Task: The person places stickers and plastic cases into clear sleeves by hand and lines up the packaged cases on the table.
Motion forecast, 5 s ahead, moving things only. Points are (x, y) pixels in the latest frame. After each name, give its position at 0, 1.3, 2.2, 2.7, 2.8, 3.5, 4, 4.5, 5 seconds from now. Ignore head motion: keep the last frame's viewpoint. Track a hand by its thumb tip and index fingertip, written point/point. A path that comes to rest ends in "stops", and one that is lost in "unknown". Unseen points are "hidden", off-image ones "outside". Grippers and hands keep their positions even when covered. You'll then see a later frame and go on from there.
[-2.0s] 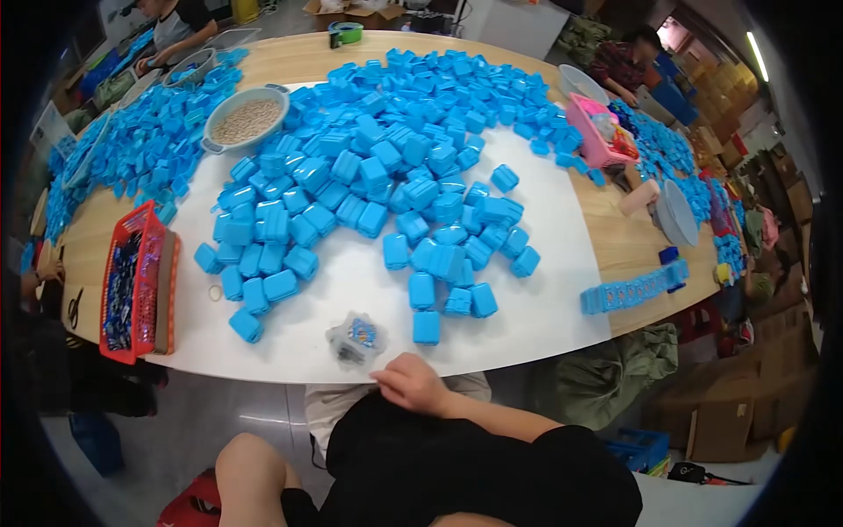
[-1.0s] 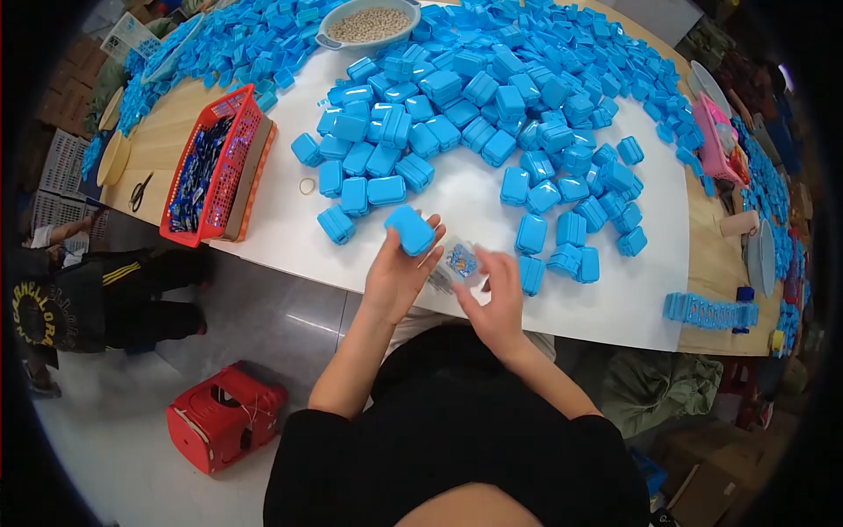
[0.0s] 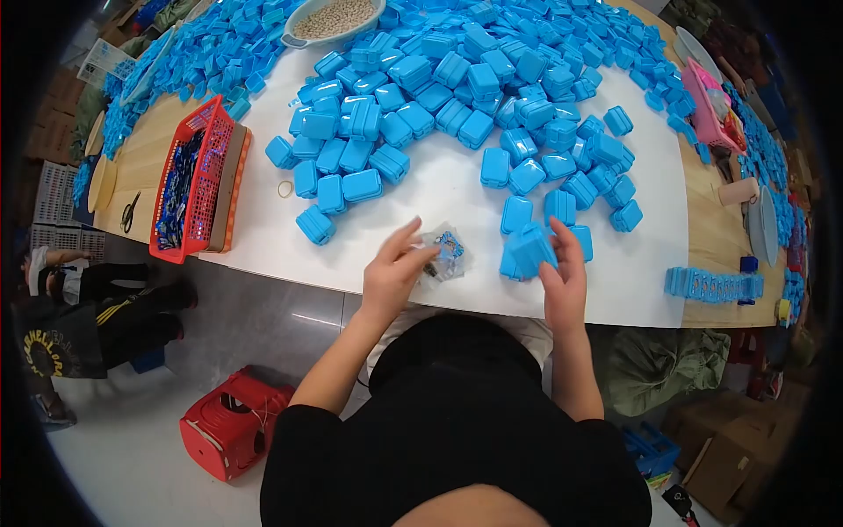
blue plastic case: (531, 250) (454, 259) (476, 249) (487, 251) (490, 246) (490, 239) (503, 245) (494, 233) (742, 295)
clear printed sleeve: (445, 250) (437, 229) (452, 212) (464, 212) (470, 208) (477, 227) (503, 242) (502, 233) (745, 295)
left hand: (428, 266)/(439, 252) (415, 234)/(410, 225) (438, 223)/(434, 202) (483, 255)/(468, 208) (484, 247)/(465, 207) (492, 262)/(476, 186) (510, 265)/(503, 196) (525, 256)/(510, 206) (425, 231)/(414, 200)
right hand: (537, 264)/(550, 227) (467, 270)/(458, 239) (472, 276)/(490, 238) (491, 267)/(523, 249) (490, 266)/(516, 253) (498, 263)/(526, 229) (517, 276)/(528, 226) (522, 278)/(552, 233) (741, 304)/(753, 304)

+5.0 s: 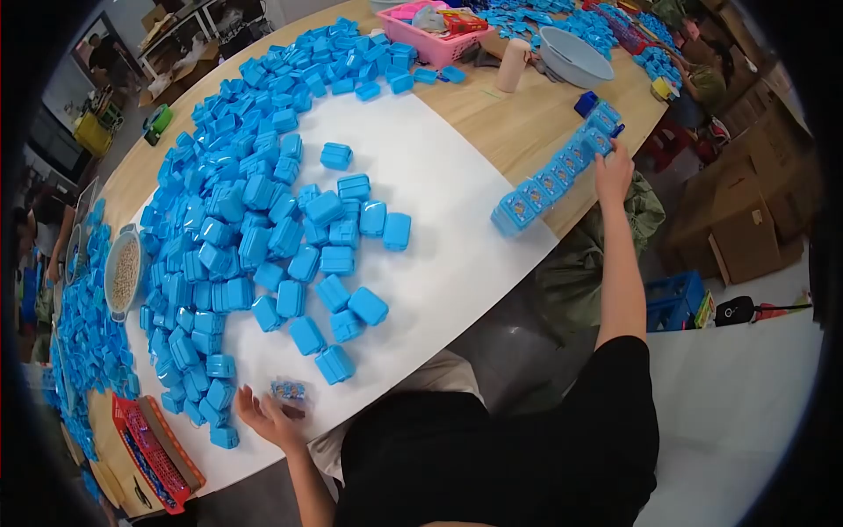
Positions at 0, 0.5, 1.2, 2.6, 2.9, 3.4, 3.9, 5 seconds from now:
blue plastic case: (266, 314) (266, 314) (266, 314) (278, 391) (289, 377) (289, 364) (291, 376) (298, 367)
clear printed sleeve: hidden hidden (273, 407) (225, 390) (234, 371) (239, 374) (249, 385) (279, 380)
left hand: (263, 399)/(238, 387) (266, 399)/(248, 388) (266, 430)/(255, 419) (239, 403)/(221, 388) (258, 398)/(245, 374) (267, 400)/(243, 363) (275, 407)/(230, 360) (289, 389)/(259, 364)
right hand: (599, 154)/(611, 139) (580, 150)/(593, 134) (290, 414)/(283, 410) (291, 408)/(250, 402) (291, 399)/(260, 397) (295, 392)/(269, 367) (305, 388)/(269, 367) (318, 389)/(286, 363)

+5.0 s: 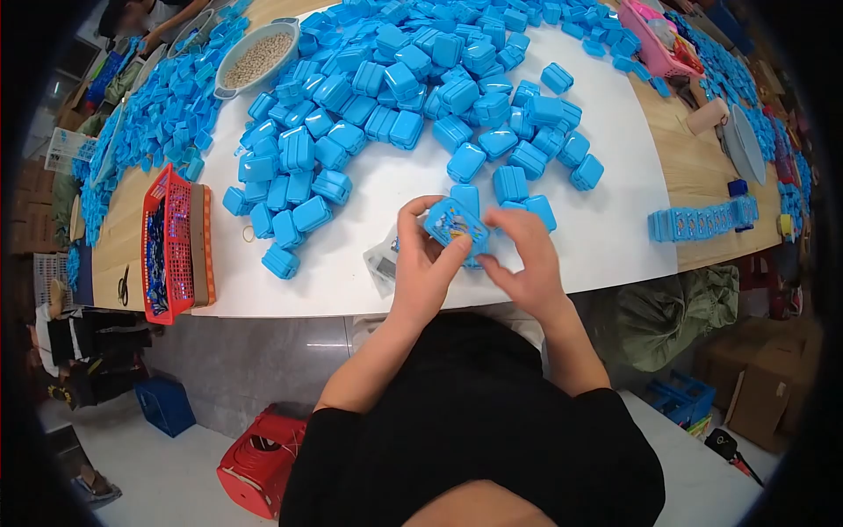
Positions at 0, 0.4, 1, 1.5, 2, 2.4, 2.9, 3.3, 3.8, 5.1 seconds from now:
blue plastic case: (457, 229) (702, 209) (738, 213) hidden hidden hidden hidden hidden hidden hidden
blue plastic case: (465, 199) (465, 199) (465, 199) (465, 199) (465, 199) (465, 199) (459, 200) (424, 227) (435, 229) (450, 240)
clear printed sleeve: (454, 228) (707, 209) (740, 213) hidden hidden hidden hidden hidden hidden hidden
clear printed sleeve: hidden hidden hidden hidden (406, 247) (389, 251) (345, 212) (382, 203) (401, 210) (430, 229)
left hand: (464, 242)/(436, 199) (464, 233)/(443, 186) (449, 233)/(439, 202) (461, 244)/(456, 216) (338, 257)/(334, 243) (355, 269)/(350, 255) (341, 218)/(349, 213) (371, 215)/(376, 208) (421, 226)/(396, 190) (451, 254)/(410, 183)
right hand: (484, 260)/(489, 214) (692, 226)/(716, 215) (732, 225)/(744, 217) (678, 260)/(696, 259) (411, 275)/(407, 260) (401, 271)/(397, 259) (455, 216)/(464, 184) (436, 256)/(421, 213) (442, 252)/(446, 237) (465, 261)/(462, 206)

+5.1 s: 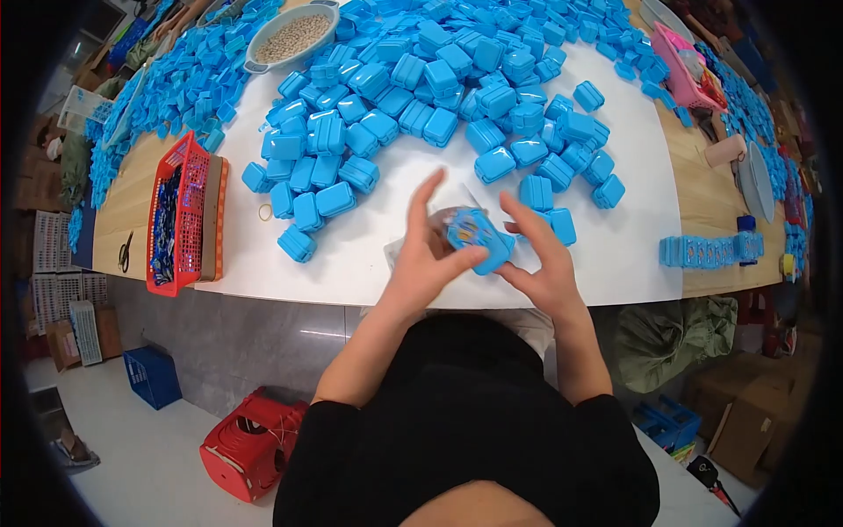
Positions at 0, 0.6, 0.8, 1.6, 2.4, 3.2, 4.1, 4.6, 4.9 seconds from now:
blue plastic case: (479, 241) (486, 225) (484, 223) (739, 249) hidden hidden hidden hidden hidden
blue plastic case: (494, 255) (494, 255) (494, 255) (494, 255) (494, 255) (494, 255) (505, 236) (518, 235) (480, 246)
clear printed sleeve: (465, 228) (487, 224) (487, 223) (740, 250) hidden hidden hidden hidden hidden
clear printed sleeve: hidden hidden hidden hidden (427, 243) (408, 248) (428, 226) (439, 198) (452, 189)
left hand: (485, 255)/(450, 181) (471, 224)/(465, 189) (469, 226)/(461, 190) (518, 232)/(513, 204) (352, 235)/(357, 217) (380, 266)/(375, 249) (418, 223)/(413, 204) (428, 203)/(429, 196) (441, 206)/(437, 195)
right hand: (494, 263)/(500, 210) (510, 254)/(529, 228) (505, 253)/(525, 226) (732, 258)/(746, 256) (426, 279)/(426, 267) (427, 265)/(427, 253) (494, 255)/(497, 221) (508, 266)/(532, 216) (483, 273)/(501, 228)

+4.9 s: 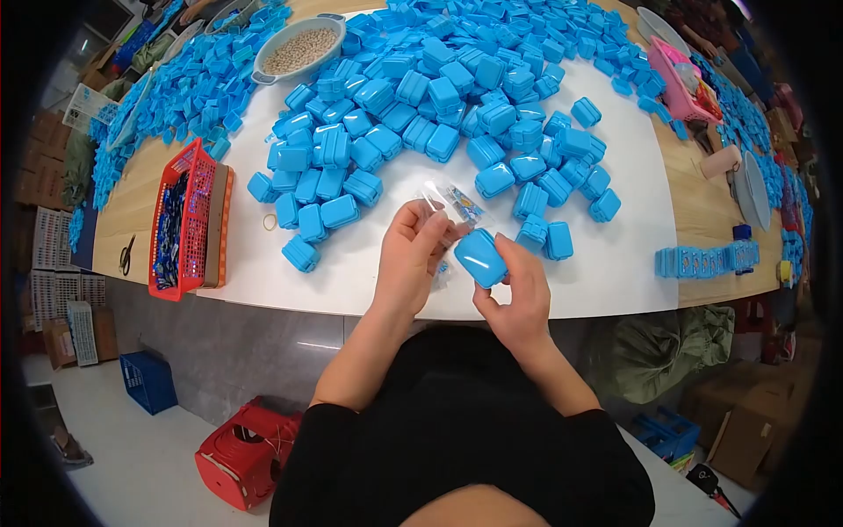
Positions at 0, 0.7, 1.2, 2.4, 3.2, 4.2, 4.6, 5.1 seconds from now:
blue plastic case: (481, 258) (498, 255) (491, 246) (505, 247) (495, 242) hidden hidden hidden
clear printed sleeve: (454, 203) (480, 219) (477, 222) (502, 244) (497, 241) hidden hidden hidden
clear printed sleeve: hidden hidden hidden hidden hidden hidden (417, 256) (402, 216)
left hand: (444, 220)/(440, 209) (490, 260)/(482, 217) (493, 251)/(477, 207) (510, 278)/(496, 206) (501, 250)/(491, 210) (429, 229)/(427, 211) (345, 261)/(345, 250) (404, 228)/(402, 219)
right hand: (484, 284)/(501, 240) (495, 279)/(518, 260) (499, 269)/(521, 245) (514, 277)/(528, 232) (518, 295)/(537, 243) (589, 275)/(594, 265) (429, 279)/(427, 269) (531, 244)/(555, 218)

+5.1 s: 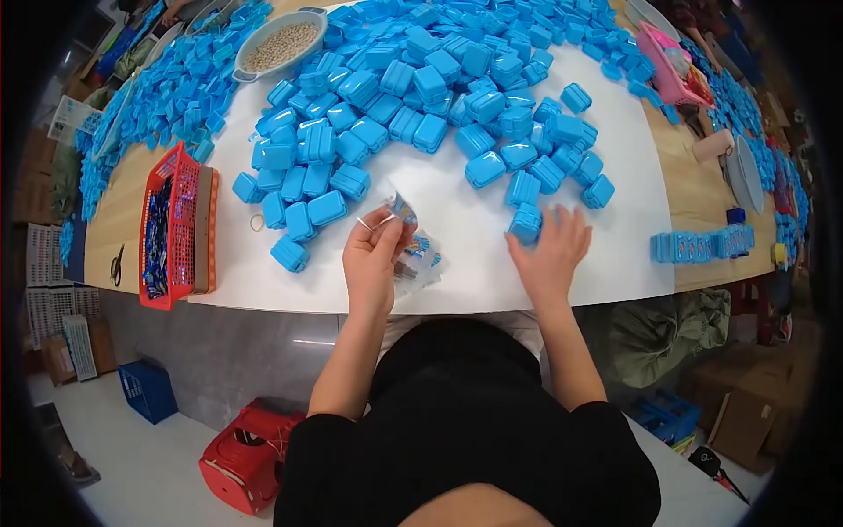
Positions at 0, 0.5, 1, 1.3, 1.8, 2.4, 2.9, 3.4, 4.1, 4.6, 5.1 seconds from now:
blue plastic case: (526, 224) (492, 248) (469, 241) (474, 239) (479, 239) (475, 236) (478, 236) (482, 239) (493, 239) (486, 234) (715, 242)
clear printed sleeve: (391, 211) (406, 205) (426, 204) (438, 213) (449, 206) (443, 215) (468, 211) (461, 230) (491, 233) (489, 234) (717, 243)
left hand: (393, 223)/(391, 213) (404, 203)/(409, 200) (430, 210)/(429, 203) (458, 236)/(441, 207) (477, 243)/(457, 201) (474, 244)/(449, 202) (493, 259)/(460, 196) (484, 254)/(447, 190) (488, 244)/(484, 201) (491, 243)/(476, 210) (502, 248)/(494, 210)
right hand: (525, 233)/(549, 206) (490, 255)/(497, 216) (467, 266)/(480, 220) (473, 260)/(489, 225) (478, 265)/(495, 255) (482, 263)/(492, 247) (479, 277)/(503, 231) (492, 270)/(513, 229) (504, 266)/(513, 229) (488, 276)/(517, 223) (709, 252)/(726, 246)

